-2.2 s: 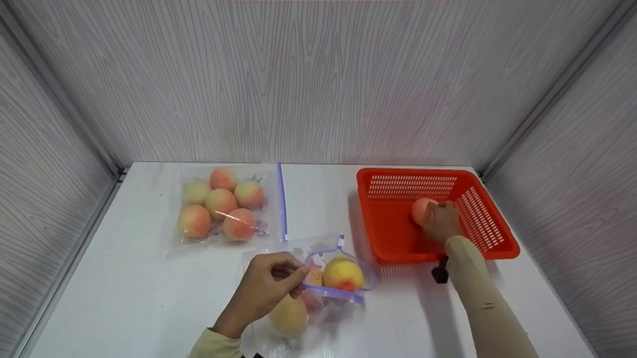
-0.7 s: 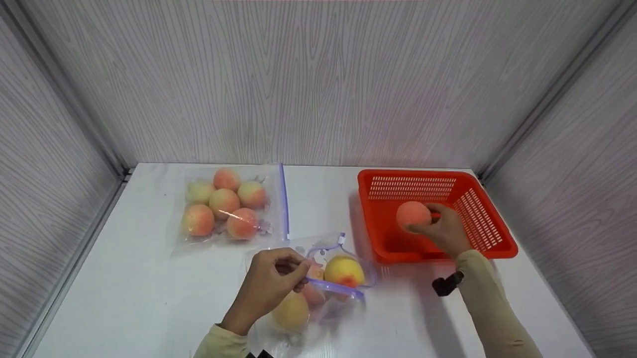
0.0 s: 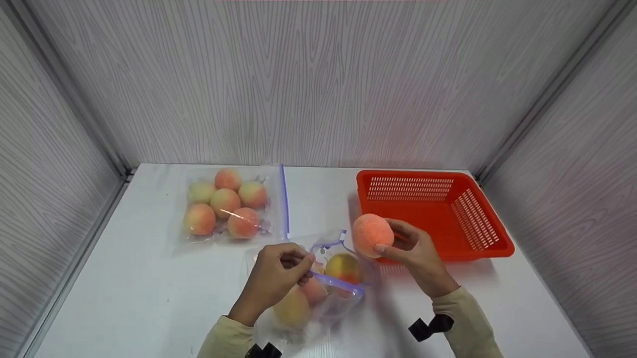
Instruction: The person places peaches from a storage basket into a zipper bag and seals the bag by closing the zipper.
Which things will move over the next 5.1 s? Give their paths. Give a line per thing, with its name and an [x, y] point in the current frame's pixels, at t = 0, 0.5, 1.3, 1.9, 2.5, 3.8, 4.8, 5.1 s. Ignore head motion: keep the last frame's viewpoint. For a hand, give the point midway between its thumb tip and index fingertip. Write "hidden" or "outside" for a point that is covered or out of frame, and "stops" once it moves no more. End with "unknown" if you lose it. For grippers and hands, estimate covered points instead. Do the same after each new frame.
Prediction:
pink-orange peach: [372, 235] [353, 250] [338, 266] [330, 265] [304, 288] hidden hidden hidden
clear zipper bag of peaches with purple seal: [311, 289] [310, 291] [311, 292] [312, 292] [311, 290] [326, 275] [329, 280] [323, 278]
left hand: [311, 256] [313, 254] [315, 253] [313, 251] [308, 250] [288, 242] [288, 238] [276, 245]
right hand: [373, 228] [353, 242] [353, 250] [365, 240] [359, 257] [359, 214] [350, 266] [351, 260]

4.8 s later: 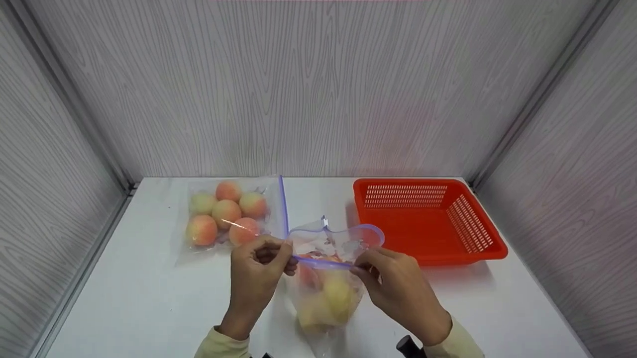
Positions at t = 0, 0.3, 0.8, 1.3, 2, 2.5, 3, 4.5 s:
left hand: [288, 242] [276, 249] [246, 231] [273, 226] [256, 240] [259, 245] [256, 243] [261, 250]
right hand: [347, 268] [348, 262] [357, 255] [371, 255] [401, 234] [410, 226] [409, 230] [270, 247]

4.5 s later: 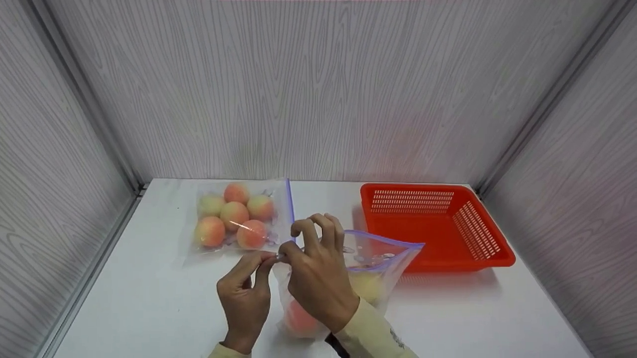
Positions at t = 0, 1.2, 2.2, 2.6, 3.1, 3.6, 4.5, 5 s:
left hand: [271, 251] [283, 248] [285, 248] [283, 247] [282, 245] [276, 244] [268, 243] [265, 243]
right hand: [280, 248] [290, 245] [295, 246] [301, 245] [315, 243] [329, 241] [373, 238] [390, 238]

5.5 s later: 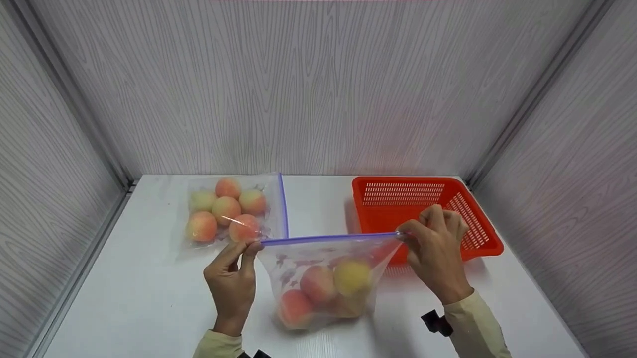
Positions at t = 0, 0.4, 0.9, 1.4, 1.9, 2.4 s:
clear zipper bag of peaches with purple seal: [327, 280] [328, 280] [329, 279] [327, 278] [325, 280] [317, 266]
left hand: [256, 237] [258, 237] [260, 239] [259, 235] [254, 237] [243, 258]
right hand: [393, 229] [399, 233] [407, 191] [352, 230] [342, 238] [325, 229]

